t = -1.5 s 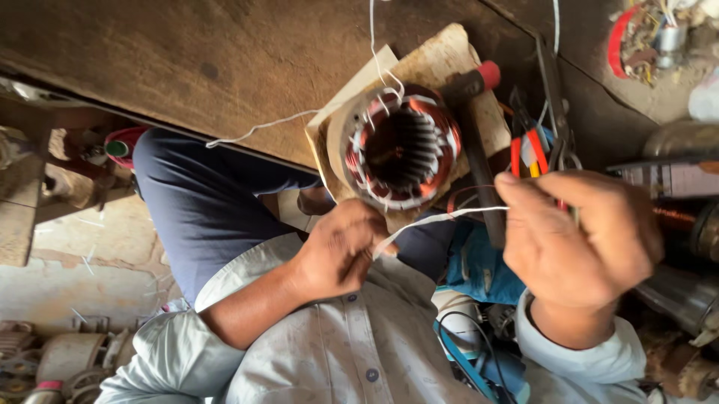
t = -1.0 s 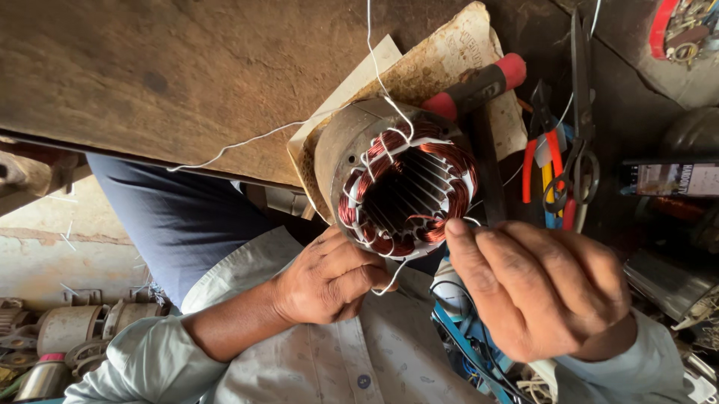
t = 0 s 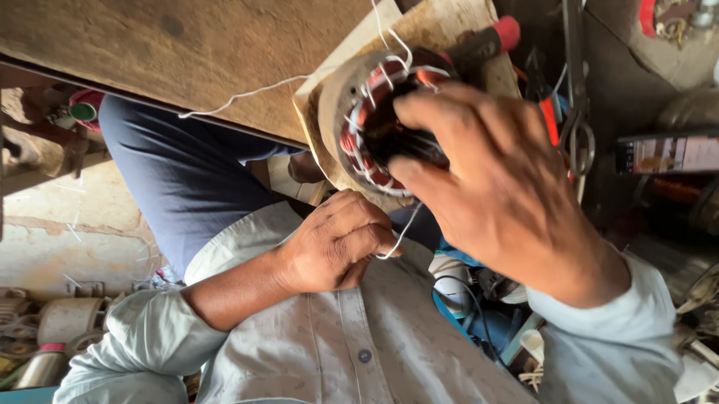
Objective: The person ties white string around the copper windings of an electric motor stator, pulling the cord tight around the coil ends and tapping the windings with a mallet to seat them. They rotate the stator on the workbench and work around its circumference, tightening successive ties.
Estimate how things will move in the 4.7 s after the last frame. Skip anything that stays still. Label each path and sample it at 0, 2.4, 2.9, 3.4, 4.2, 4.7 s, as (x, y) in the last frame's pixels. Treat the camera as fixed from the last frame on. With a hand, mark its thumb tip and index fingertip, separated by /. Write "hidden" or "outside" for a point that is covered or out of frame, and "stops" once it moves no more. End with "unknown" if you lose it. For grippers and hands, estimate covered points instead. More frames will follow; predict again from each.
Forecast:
motor stator with copper windings: (388, 126) (404, 138) (391, 113) (386, 124) (386, 115) (389, 133)
white tying string: (404, 230) (429, 293) (417, 251) (384, 229) (424, 238) (432, 224)
red-tipped mallet: (481, 47) (481, 47) (481, 47) (481, 47) (481, 47) (558, 170)
left hand: (368, 245)/(392, 246) (412, 162)/(393, 121) (384, 163)/(374, 154) (393, 179)/(378, 162) (366, 247)/(345, 247) (389, 269)/(373, 267)
right hand: (419, 176)/(409, 158) (465, 391)/(453, 382) (499, 334)/(485, 335) (443, 306)/(427, 311) (485, 160)/(513, 142) (519, 257)/(540, 211)

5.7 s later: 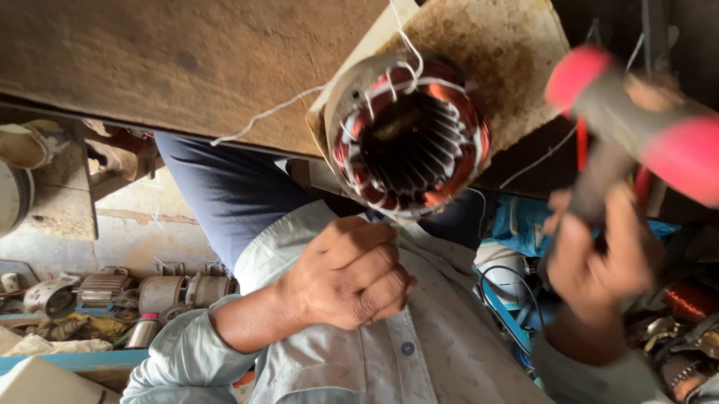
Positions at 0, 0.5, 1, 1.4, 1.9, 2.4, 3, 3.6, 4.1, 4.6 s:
motor stator with copper windings: (407, 137) (409, 152) (409, 152) (409, 152) (409, 152) (409, 152) (393, 120) (394, 116) (387, 119) (418, 130)
white tying string: (481, 202) (472, 218) (394, 207) (465, 227) (590, 283) (544, 287) (471, 172) (468, 176) (434, 219) (407, 180)
red-tipped mallet: (629, 135) (547, 54) stops
left hand: (413, 269)/(392, 267) (414, 239)/(399, 243) (413, 247)/(405, 243) (436, 270)/(437, 250) (409, 220)/(398, 210) (414, 225)/(401, 225) (417, 246)/(421, 250) (424, 256)/(424, 253) (417, 250)/(423, 254) (409, 249)/(406, 258)
right hand: (581, 211)/(594, 175) (530, 166)/(544, 123) (416, 132)/(452, 101) (474, 238)/(461, 237) unknown

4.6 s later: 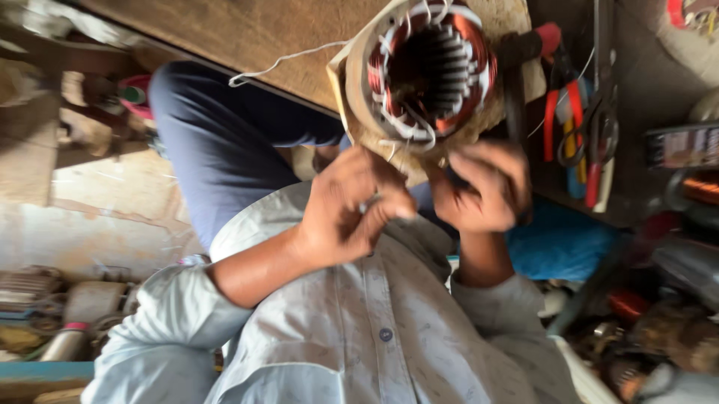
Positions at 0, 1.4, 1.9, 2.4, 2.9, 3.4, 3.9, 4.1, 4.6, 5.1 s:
motor stator with copper windings: (425, 73) (425, 73) (425, 73) (425, 73) (430, 56) (422, 49) (434, 55) (432, 52) (424, 50) (427, 56)
white tying string: (407, 140) (404, 107) (436, 139) (425, 141) (407, 141) (446, 193) (422, 164) (415, 168) (400, 184) (431, 200)
left hand: (406, 199)/(404, 204) (449, 112)/(440, 104) (404, 109)/(420, 82) (401, 132)/(420, 111) (396, 128)/(406, 106) (417, 118)/(403, 81) (409, 131)/(397, 98) (409, 130)/(399, 102) (412, 121)/(396, 114) (419, 186)/(416, 170)
right hand: (436, 155)/(461, 155) (413, 120)/(433, 115) (449, 121)/(456, 118) (430, 59)/(437, 65) (400, 167)/(396, 144) (474, 271)/(451, 253) (467, 224)/(445, 236) (463, 219)/(441, 236) (437, 239)/(411, 253) (457, 280)/(441, 275)

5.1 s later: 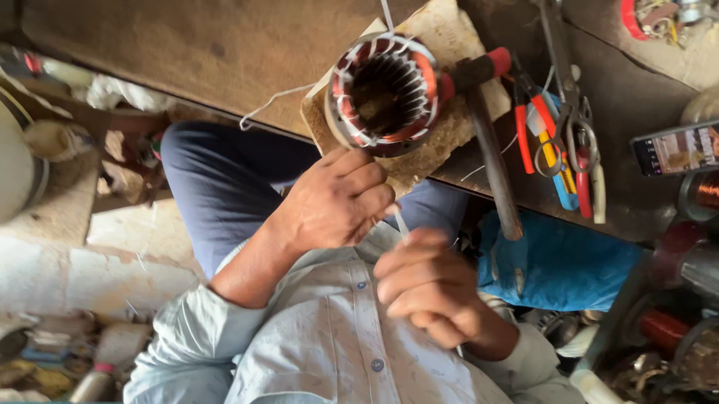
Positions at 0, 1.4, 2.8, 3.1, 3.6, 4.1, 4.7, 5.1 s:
motor stator with copper windings: (384, 94) (400, 117) (406, 125) (407, 127) (413, 119) (413, 116) (413, 127) (416, 125)
white tying string: (401, 222) (411, 246) (404, 252) (406, 254) (404, 244) (398, 235) (391, 246) (422, 196)
red-tipped mallet: (475, 88) (571, 53) (484, 169) (495, 167) (613, 242) (543, 168) (484, 167) (515, 90)
left hand: (392, 212)/(387, 196) (401, 255)/(406, 232) (400, 251)/(395, 238) (401, 255)/(398, 243) (395, 250)/(399, 233) (390, 245)/(392, 231) (386, 248)/(383, 237) (396, 245)/(403, 223)
right hand: (427, 299)/(416, 297) (563, 113)/(531, 113) (564, 215)/(540, 181) (580, 205)/(551, 183) (605, 229)/(579, 203) (551, 218)/(527, 203) (529, 227)/(522, 180) (513, 150)/(541, 129)

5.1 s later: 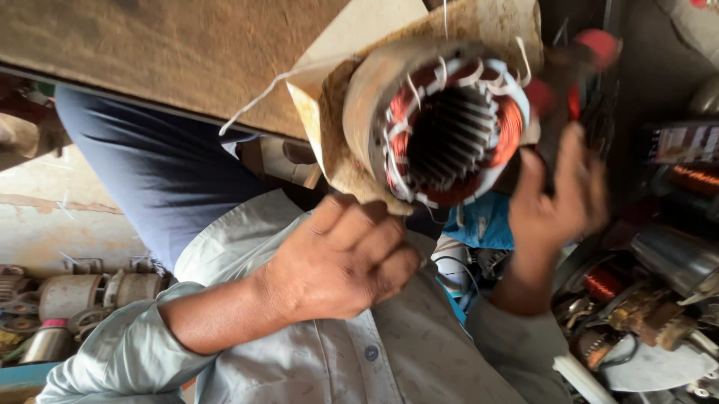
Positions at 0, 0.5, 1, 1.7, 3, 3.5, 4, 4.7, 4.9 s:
motor stator with copper windings: (436, 123) (428, 96) (418, 79) (404, 85) hidden hidden (446, 122) (418, 134) (414, 154)
white tying string: (433, 213) (442, 240) (447, 248) (494, 250) (415, 214) (439, 215) (492, 175) (470, 201) (467, 205)
red-tipped mallet: (565, 84) (489, 94) stops
left hand: (399, 270)/(410, 248) (381, 223)/(371, 214) (364, 218)/(364, 203) (355, 186)/(351, 182) (415, 204)/(410, 203) (438, 208)/(429, 203) (446, 208)/(437, 204) (399, 238)/(405, 250) (395, 250)/(407, 254)
right hand: (533, 146)/(572, 125) (430, 169)/(440, 156) (405, 157)/(427, 143) (620, 321)/(627, 319) unknown

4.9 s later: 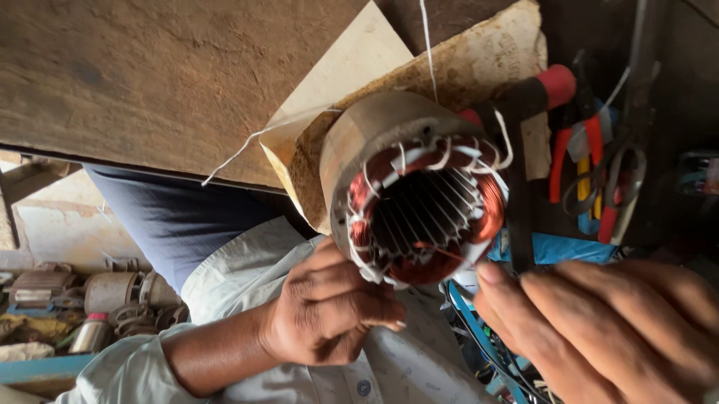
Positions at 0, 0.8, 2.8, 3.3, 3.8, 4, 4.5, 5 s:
motor stator with copper windings: (413, 189) (411, 185) hidden hidden outside hidden hidden hidden
white tying string: (463, 260) (474, 332) (376, 251) (375, 252) hidden hidden hidden hidden
left hand: (385, 302)/(394, 313) (377, 310)/(396, 315) (372, 254)/(363, 250) (376, 256)/(368, 251) (374, 235)/(377, 228) (433, 178)/(438, 154) (535, 208)/(533, 166) (544, 194)/(535, 160)
right hand: (476, 304)/(479, 273) (457, 284)/(451, 270) unknown

